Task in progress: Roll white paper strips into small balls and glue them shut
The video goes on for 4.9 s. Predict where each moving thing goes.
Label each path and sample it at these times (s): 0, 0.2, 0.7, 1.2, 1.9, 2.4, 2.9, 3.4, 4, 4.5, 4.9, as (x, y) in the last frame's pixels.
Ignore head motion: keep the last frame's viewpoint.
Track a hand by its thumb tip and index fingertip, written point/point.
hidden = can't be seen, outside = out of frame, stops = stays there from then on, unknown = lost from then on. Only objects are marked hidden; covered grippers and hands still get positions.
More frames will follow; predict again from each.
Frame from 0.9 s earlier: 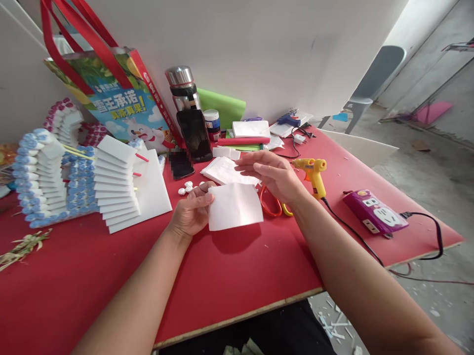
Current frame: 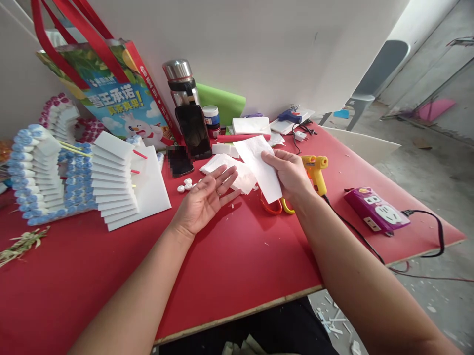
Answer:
white paper strip: (259, 167) (257, 170) (248, 202) (247, 199) (245, 199) (242, 200) (241, 202) (247, 201) (246, 197) (241, 194) (245, 195)
left hand: (216, 177)/(226, 167) (226, 196)/(226, 166) (228, 188)/(231, 185) (216, 187)/(222, 183) (215, 177)/(233, 184) (224, 187)/(231, 183) (213, 186)/(230, 182) (228, 189)/(232, 188) (218, 188)/(228, 186) (218, 188)/(222, 182) (221, 191)/(224, 187)
right hand: (262, 152)/(267, 160) (257, 157)/(261, 163) (238, 190)/(240, 189) (246, 180)/(239, 179) (244, 179)/(240, 180) (239, 182)/(232, 178) (245, 184)/(238, 186) (241, 182)/(235, 178) (246, 183)/(242, 183) (254, 182)/(245, 172) (256, 172)/(253, 172)

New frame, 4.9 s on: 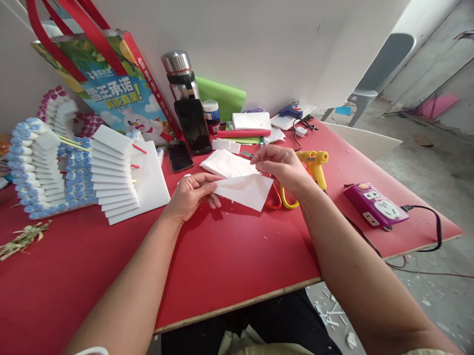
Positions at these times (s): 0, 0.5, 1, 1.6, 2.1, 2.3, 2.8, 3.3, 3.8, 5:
white paper strip: (244, 189) (244, 198) (236, 184) (252, 212) (251, 205) (250, 203) (256, 204) (258, 207) (262, 208) (228, 193)
left hand: (221, 186)/(224, 182) (229, 183)/(230, 179) (215, 177)/(218, 176) (228, 189)/(227, 189) (230, 190)/(228, 187) (230, 189)/(231, 189) (230, 188)/(234, 186) (229, 186)/(228, 189) (231, 189)/(229, 192) (231, 194)/(225, 204)
right hand: (255, 167)/(252, 166) (237, 187)/(237, 188) (254, 180)/(244, 179) (219, 191)/(224, 202) (228, 191)/(232, 199) (228, 191)/(233, 198) (229, 188)/(234, 197) (226, 193)/(234, 197) (229, 195)/(238, 199) (236, 194)/(243, 199)

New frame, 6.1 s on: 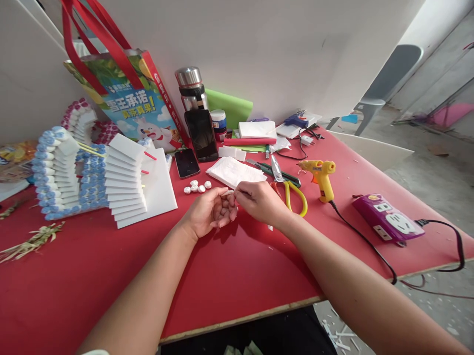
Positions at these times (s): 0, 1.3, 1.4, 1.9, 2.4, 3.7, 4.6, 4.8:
white paper strip: (237, 196) (256, 216) (257, 216) (254, 212) (254, 211) (254, 207) (253, 220) (256, 219)
left hand: (228, 190)/(231, 205) (230, 196)/(233, 202) (233, 196)/(235, 201) (239, 188)/(243, 189) (241, 192)/(242, 188) (236, 189)/(239, 186) (235, 192)/(243, 191) (236, 189)/(239, 187)
right hand: (242, 194)/(241, 204) (242, 192)/(243, 196) (242, 190)/(242, 195) (238, 190)/(240, 194) stops

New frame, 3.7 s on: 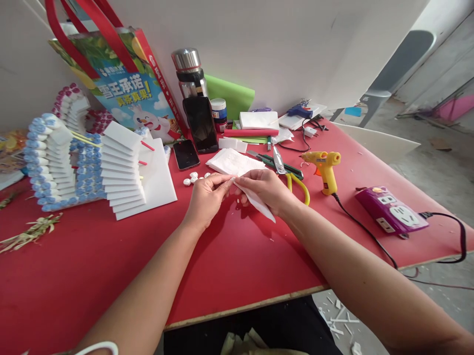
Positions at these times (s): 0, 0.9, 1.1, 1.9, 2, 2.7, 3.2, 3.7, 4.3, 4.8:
white paper strip: (255, 199) (254, 212) (256, 211) (259, 214) (238, 181) (253, 202) (251, 208) (257, 204) (253, 201) (256, 195)

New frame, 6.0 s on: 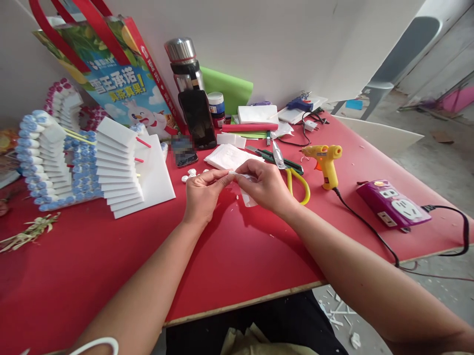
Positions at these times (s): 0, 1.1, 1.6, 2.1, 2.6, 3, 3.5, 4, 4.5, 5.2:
white paper strip: (246, 193) (253, 196) (248, 191) (247, 197) (247, 189) (245, 181) (251, 182) (236, 177) (232, 176) (230, 178)
left hand: (235, 174)/(231, 170) (238, 179)/(240, 174) (237, 176)/(240, 173) (239, 181)/(239, 175) (234, 176)/(236, 174) (230, 173)/(231, 171) (231, 175)/(234, 173) (232, 174)/(235, 173) (237, 176)/(232, 175) (238, 178)/(234, 177)
right hand: (237, 178)/(238, 181) (238, 178)/(241, 185) (239, 178)/(242, 183) (239, 184)/(240, 188) (237, 179)/(231, 177) (242, 170)/(232, 179) (242, 167)/(235, 177) (232, 175)/(235, 185) (238, 181)/(237, 188) (238, 181)/(239, 188)

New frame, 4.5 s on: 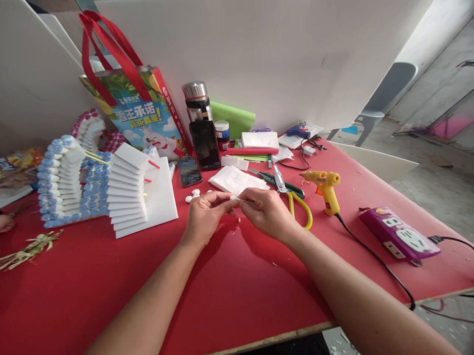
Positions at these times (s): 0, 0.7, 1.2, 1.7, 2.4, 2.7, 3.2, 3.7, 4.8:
white paper strip: (236, 199) (235, 201) (235, 206) (238, 201) (238, 202) (241, 201) (239, 204) (245, 204) (240, 203)
left hand: (241, 200)/(237, 197) (243, 202)/(238, 200) (246, 211)/(237, 209) (243, 203)/(244, 198) (246, 205)/(241, 203) (247, 203)/(243, 201) (245, 208)/(243, 202) stops

